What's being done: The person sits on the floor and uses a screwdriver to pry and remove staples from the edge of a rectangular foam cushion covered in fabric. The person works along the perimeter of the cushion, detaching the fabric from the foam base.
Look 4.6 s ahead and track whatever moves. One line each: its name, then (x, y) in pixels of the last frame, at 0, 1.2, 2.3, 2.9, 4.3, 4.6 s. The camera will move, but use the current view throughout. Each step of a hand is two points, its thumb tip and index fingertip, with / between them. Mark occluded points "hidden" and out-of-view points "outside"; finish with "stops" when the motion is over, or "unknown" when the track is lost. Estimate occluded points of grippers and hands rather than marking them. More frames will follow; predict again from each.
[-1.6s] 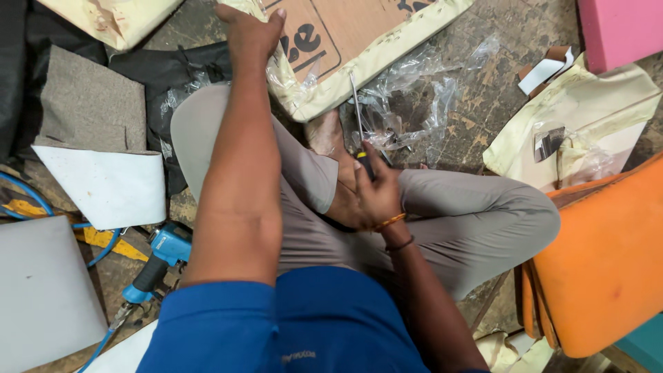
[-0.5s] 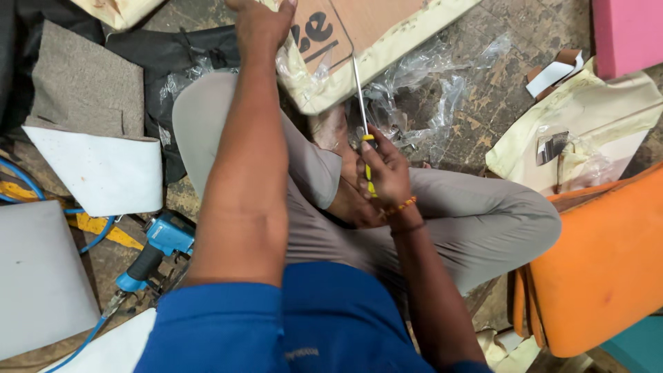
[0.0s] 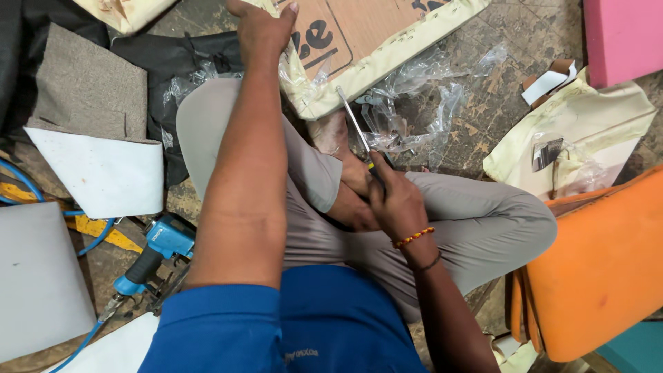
yellow and black screwdriver: (367, 151) (366, 169) (379, 180) (383, 176) (373, 122) (371, 122)
cream fabric cushion with printed plywood back: (357, 34) (358, 36) (342, 44) (354, 40) (343, 24) (336, 35)
left hand: (294, 5)/(236, 7) (305, 16)/(251, 15) (299, 30)/(262, 25) (348, 97)/(356, 98) (321, 107)/(313, 106) (309, 160)/(312, 153)
right hand: (371, 181)/(374, 154) (371, 197)/(373, 174) (382, 207)/(389, 186) (389, 205)/(392, 181) (381, 162)/(380, 128) (378, 160)/(377, 128)

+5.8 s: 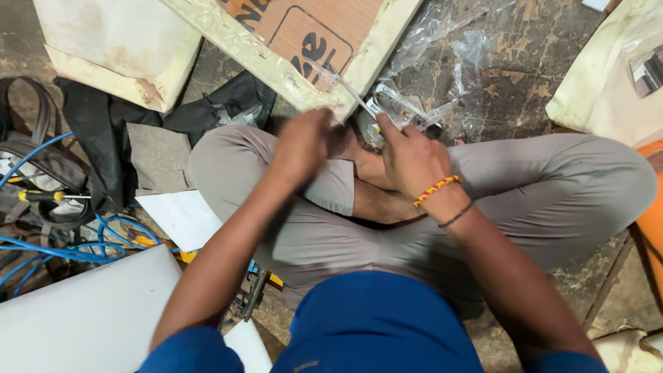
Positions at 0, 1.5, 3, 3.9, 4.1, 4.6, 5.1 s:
yellow and black screwdriver: (373, 114) (433, 192) (447, 161) (440, 184) (451, 177) (433, 196) (425, 199)
cream fabric cushion with printed plywood back: (300, 33) (307, 63) stops
left hand: (323, 132)/(320, 117) (383, 127)/(388, 122) (387, 117)/(389, 107) (403, 130)/(395, 116) (402, 126)/(398, 112) (407, 130)/(398, 112) (406, 132)/(399, 114)
right hand: (389, 146)/(383, 116) (439, 227)/(443, 194) (471, 204)/(459, 171) (444, 219)/(442, 182) (468, 218)/(450, 180) (435, 227)/(438, 198) (421, 231)/(428, 200)

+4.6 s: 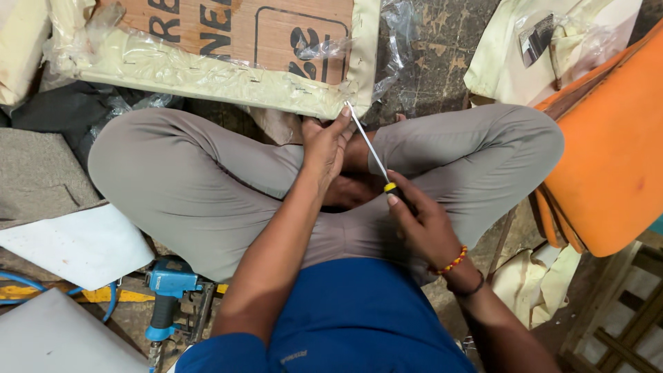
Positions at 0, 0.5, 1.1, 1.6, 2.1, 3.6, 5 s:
yellow and black screwdriver: (384, 174) (378, 177) (377, 178) (385, 175) (390, 161) (402, 154) (384, 147)
left hand: (348, 110)/(334, 91) (346, 112)/(335, 94) (342, 110)/(335, 95) (335, 102)/(331, 87) (338, 101)/(331, 87) (345, 103)/(337, 88) (346, 103)/(339, 90)
right hand: (391, 203)/(388, 175) (380, 209)/(379, 178) (379, 198)/(384, 167) (388, 202)/(390, 170) (398, 190)/(397, 157) (406, 184)/(403, 152) (392, 167)/(386, 144)

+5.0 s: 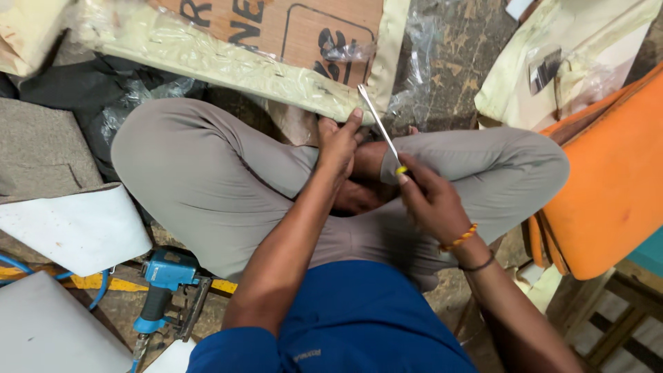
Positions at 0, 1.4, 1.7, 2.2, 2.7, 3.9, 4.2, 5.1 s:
yellow and black screwdriver: (397, 159) (392, 160) (400, 157) (407, 190) (400, 185) (397, 178) (394, 172) (418, 195)
cream fabric cushion with printed plywood back: (259, 36) (264, 45) (267, 39) (264, 49) (265, 47) (262, 34) (258, 28) (258, 37)
left hand: (359, 111)/(352, 98) (363, 109)/(356, 99) (363, 106)/(355, 92) (349, 93)/(350, 91) (356, 104)/(351, 93) (355, 98)/(352, 87) (340, 97)/(345, 87) (353, 133)/(346, 117)
right hand: (403, 179)/(398, 156) (406, 179)/(398, 157) (422, 167)/(401, 163) (408, 220)/(413, 189) (405, 212)/(404, 186) (390, 196)/(399, 184) (390, 195)/(401, 173) (412, 224)/(415, 195)

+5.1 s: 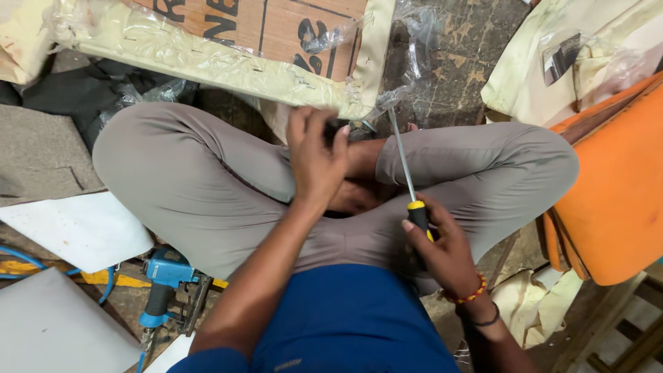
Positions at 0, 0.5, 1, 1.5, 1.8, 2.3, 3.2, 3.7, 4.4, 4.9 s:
yellow and black screwdriver: (412, 195) (401, 180) (388, 181) (371, 176) (367, 171) (367, 167) (365, 165) (386, 152) (390, 139) (390, 142)
cream fabric cushion with printed plywood back: (236, 33) (243, 36) (241, 32) (235, 27) (231, 12) outside outside outside outside (227, 2)
left hand: (342, 131)/(333, 114) (329, 106)/(325, 105) (343, 108)/(339, 99) (335, 98)/(329, 101) (329, 95)/(325, 97) (331, 94)/(321, 91) (329, 92)/(324, 91) (336, 107)/(332, 103) (339, 110)/(336, 103) (341, 110)/(340, 105)
right hand: (404, 227)/(410, 195) (404, 209)/(404, 180) (395, 207)/(391, 180) (373, 198)/(371, 182) (372, 187)/(366, 180) (372, 181)/(384, 158) (365, 187)/(363, 182) (386, 175)/(392, 147) (401, 151)/(389, 145) (393, 159)/(389, 154)

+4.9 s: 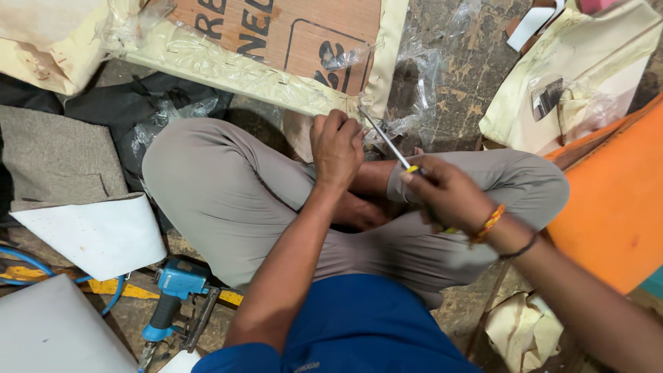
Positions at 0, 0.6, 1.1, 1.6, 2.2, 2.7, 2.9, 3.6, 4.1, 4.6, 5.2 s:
yellow and black screwdriver: (406, 164) (397, 171) (421, 170) (395, 96) (416, 97) (375, 176) (384, 173) (386, 164) (387, 165) (382, 158) (377, 135)
cream fabric cushion with printed plywood back: (269, 36) (269, 32) (272, 33) (270, 11) (275, 25) (282, 36) (282, 36) (276, 41) (275, 38) (263, 34) (265, 36)
left hand: (360, 134)/(360, 129) (357, 133)/(357, 129) (363, 128)/(359, 113) (358, 119)/(351, 123) (261, 82)/(255, 92) (272, 68)/(270, 64) (280, 72)/(277, 68) stops
right hand: (410, 179)/(404, 176) (410, 172)/(392, 178) (413, 189)/(411, 180) (373, 106)/(386, 105) (394, 109)/(407, 102) (385, 196)/(375, 177) (396, 192)/(384, 177) (386, 185)/(387, 163) (394, 182)/(386, 164) (382, 175)/(387, 150) (376, 160)/(380, 136)

